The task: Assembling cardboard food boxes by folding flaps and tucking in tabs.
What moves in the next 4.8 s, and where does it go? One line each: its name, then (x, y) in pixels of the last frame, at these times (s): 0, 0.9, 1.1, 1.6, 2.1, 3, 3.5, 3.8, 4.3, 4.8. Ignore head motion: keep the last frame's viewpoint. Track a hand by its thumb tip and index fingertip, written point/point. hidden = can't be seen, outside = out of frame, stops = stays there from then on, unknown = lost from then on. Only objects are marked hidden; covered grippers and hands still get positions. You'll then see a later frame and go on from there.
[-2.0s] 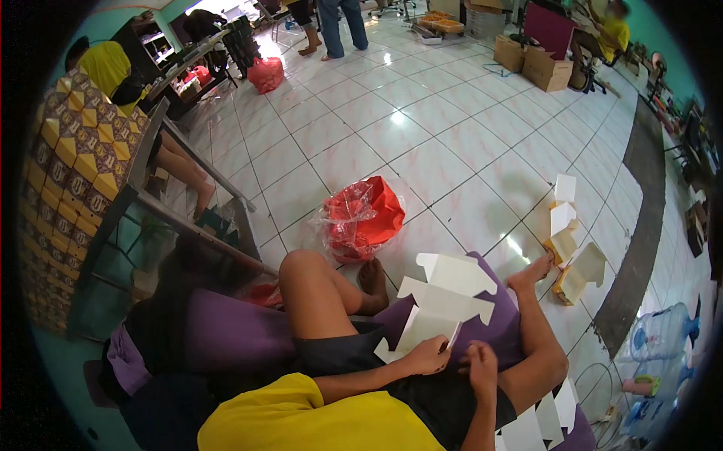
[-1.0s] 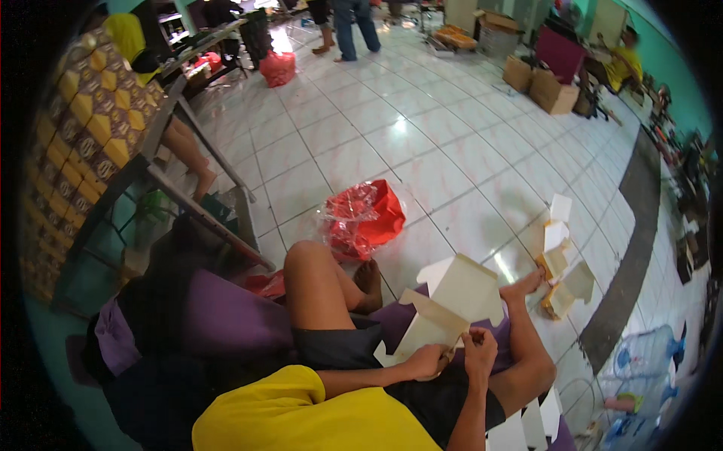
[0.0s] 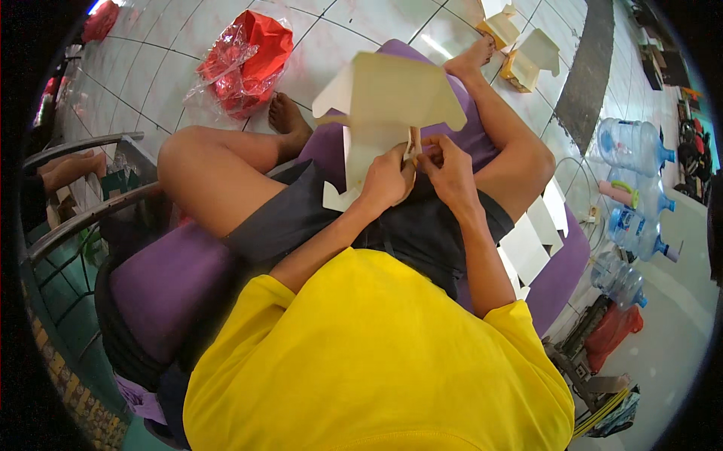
yellow and white cardboard food box: (384, 130) (392, 125) (390, 121) (409, 158) (413, 186) (422, 186) (418, 188) (417, 183) (413, 176) (404, 159)
left hand: (412, 162)/(410, 152) (426, 151)/(413, 152) (422, 155)/(411, 144) (370, 186)/(375, 183) (393, 124)/(396, 126) (402, 127)/(414, 132) (406, 127)/(419, 132) (409, 124)/(425, 128) (414, 123)/(425, 132) (430, 131)/(427, 130)
right hand: (422, 157)/(425, 145) (414, 176)/(419, 163) (418, 175)/(417, 163) (447, 128)/(437, 117) (428, 162)/(425, 143) (442, 184)/(435, 165) (439, 174)/(436, 159) (440, 172)/(435, 160) (447, 160)/(448, 153) (443, 150)/(445, 148)

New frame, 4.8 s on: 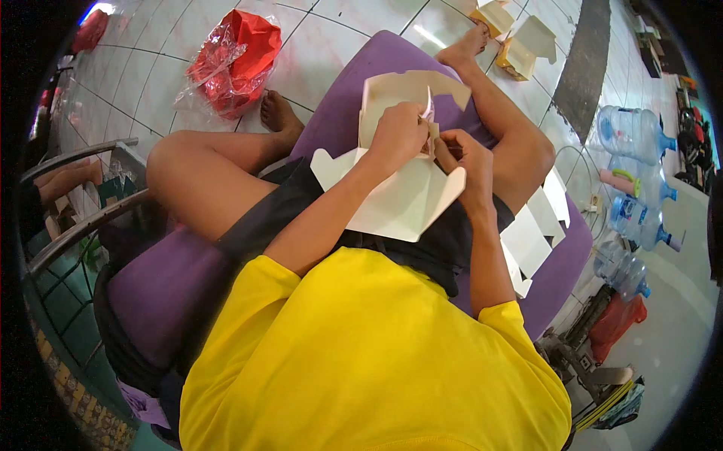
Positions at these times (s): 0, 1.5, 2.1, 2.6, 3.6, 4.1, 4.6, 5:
yellow and white cardboard food box: (398, 152) (376, 164) (380, 166) (373, 122) (492, 10) stops
yellow and white cardboard food box: (531, 231) (531, 231) (531, 231) (531, 231) (523, 218) (556, 243) (463, 106) (362, 98)
left hand: (425, 122)/(422, 121) (414, 154)/(407, 151) (413, 158)/(417, 152) (266, 99)/(272, 85) (384, 99)/(403, 84) (402, 125)/(418, 116) (389, 117)/(413, 118) (379, 113)/(356, 111)
right hand: (439, 142)/(441, 139) (429, 132)/(430, 134) (428, 152)/(436, 149) (445, 104)/(450, 95) (523, 251)/(540, 256) (581, 272)/(586, 268) (522, 147)/(522, 130) (378, 157)/(370, 128)

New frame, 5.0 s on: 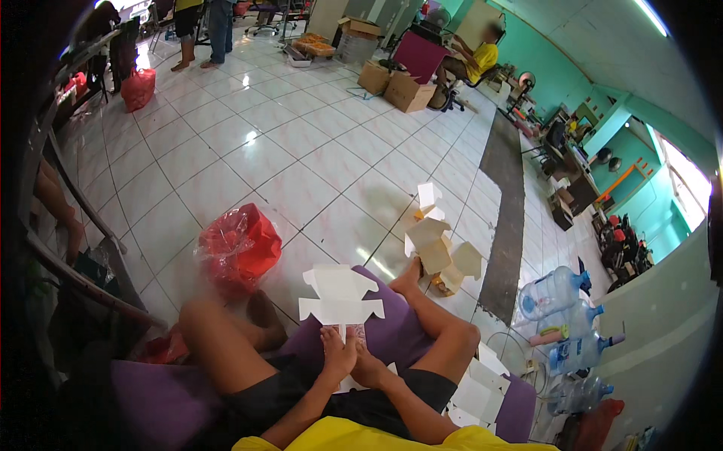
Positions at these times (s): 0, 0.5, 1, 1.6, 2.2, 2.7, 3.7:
yellow and white cardboard food box: (342, 316) (345, 323) (354, 324) (349, 319) stops
left hand: (353, 328)/(331, 325) (382, 338)/(351, 319) (373, 341)/(366, 339) (376, 335)/(367, 330) (373, 337)/(371, 338) (374, 341)/(371, 340) (372, 342)/(371, 346)
right hand: (346, 361)/(342, 339) (376, 369)/(382, 348) (389, 376)/(399, 357) (389, 368)/(398, 354) (389, 365)/(389, 360) (404, 368)/(404, 367) (390, 370)/(389, 366)

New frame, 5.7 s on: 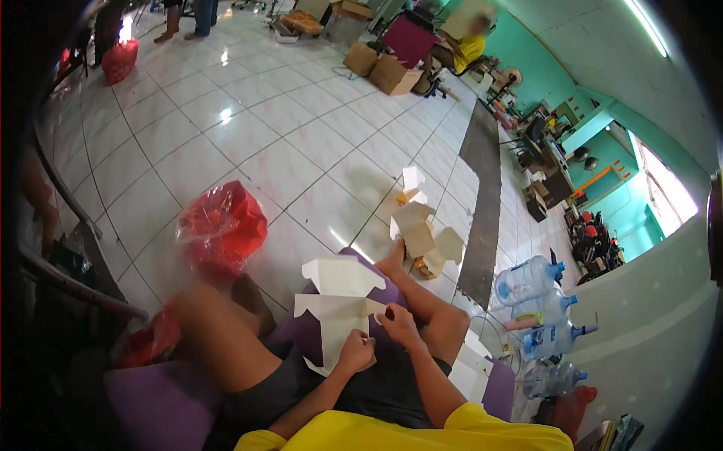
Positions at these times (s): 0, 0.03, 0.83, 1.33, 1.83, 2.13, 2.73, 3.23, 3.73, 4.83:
yellow and white cardboard food box: (342, 316) (342, 316) (360, 318) (361, 323) (341, 311) (365, 331) (373, 366) (367, 344) (365, 333) (346, 359)
left hand: (372, 340)/(364, 337) (373, 340)/(365, 337) (376, 346)/(375, 337) (379, 348)/(380, 342) (368, 336)/(364, 330) (362, 363)/(363, 359) (343, 336)/(348, 337) (353, 309)/(353, 308) (364, 296)/(365, 297) (358, 331)/(356, 331)
right hand: (379, 315)/(384, 315) (379, 317)/(385, 316) (378, 338)/(380, 335) (386, 348)/(391, 352) (380, 359)/(364, 352) (382, 331)/(374, 321) (370, 342)/(359, 337) (380, 329)/(371, 321) (386, 317)/(379, 317) (373, 344)/(375, 347)

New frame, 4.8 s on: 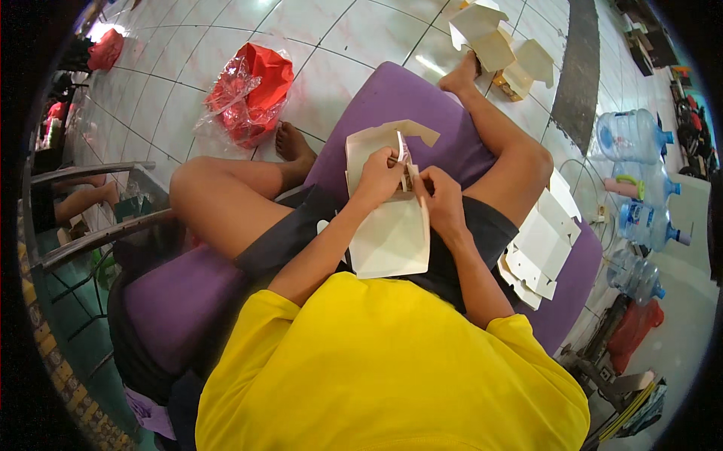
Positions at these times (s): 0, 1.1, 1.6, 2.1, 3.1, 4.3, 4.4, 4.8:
yellow and white cardboard food box: (387, 197) (397, 199) (393, 201) (397, 206) (484, 56) (449, 28) stops
yellow and white cardboard food box: (542, 239) (542, 239) (542, 239) (542, 239) (542, 239) (529, 228) (530, 229) (539, 236)
left hand: (404, 161)/(404, 161) (410, 166)/(404, 164) (408, 168)/(408, 169) (408, 178)/(412, 174) (297, 108)/(303, 96) (337, 115)/(343, 105) (336, 116)/(342, 106) (341, 118)/(348, 108)
right hand: (417, 178)/(422, 181) (441, 142)/(445, 136) (415, 151)/(422, 153) (421, 173)/(433, 171) (537, 86)/(529, 81) (544, 252)/(557, 258) (550, 253)/(561, 258) (565, 257)/(569, 256)

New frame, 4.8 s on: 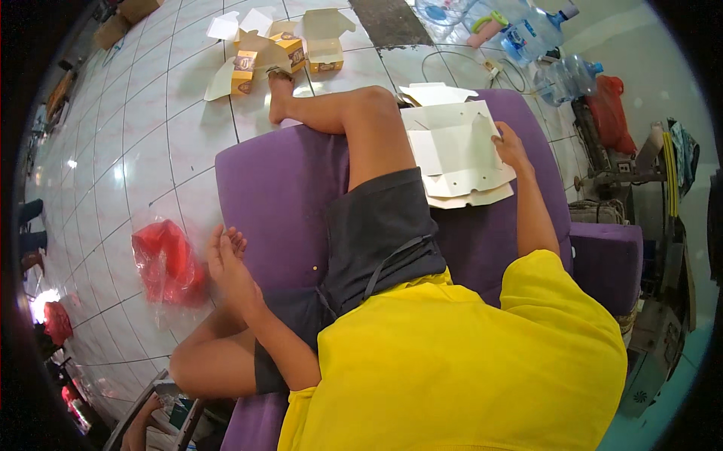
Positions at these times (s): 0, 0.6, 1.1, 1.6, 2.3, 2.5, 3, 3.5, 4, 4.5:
yellow and white cardboard food box: (455, 144) (383, 93) (243, 201) (248, 221) (253, 232) (251, 225) (258, 228) (264, 218) (261, 220) (272, 210)
left hand: (222, 238)/(221, 225) (274, 203)/(262, 188) (245, 239)/(238, 233) (281, 203)/(248, 207) (265, 209)/(264, 202) (281, 203)/(282, 198) (299, 206)/(299, 202) (310, 206)/(306, 206) (307, 204)/(307, 197) (313, 202)/(312, 196)
right hand: (493, 136)/(495, 130) (459, 46)/(442, 40) (287, 154)/(276, 151) (304, 219)/(288, 209) (323, 209)/(319, 195) (308, 207)/(308, 200) (307, 207)/(309, 202) (292, 165)/(295, 155) (293, 181)/(294, 174) (312, 195)/(309, 178)

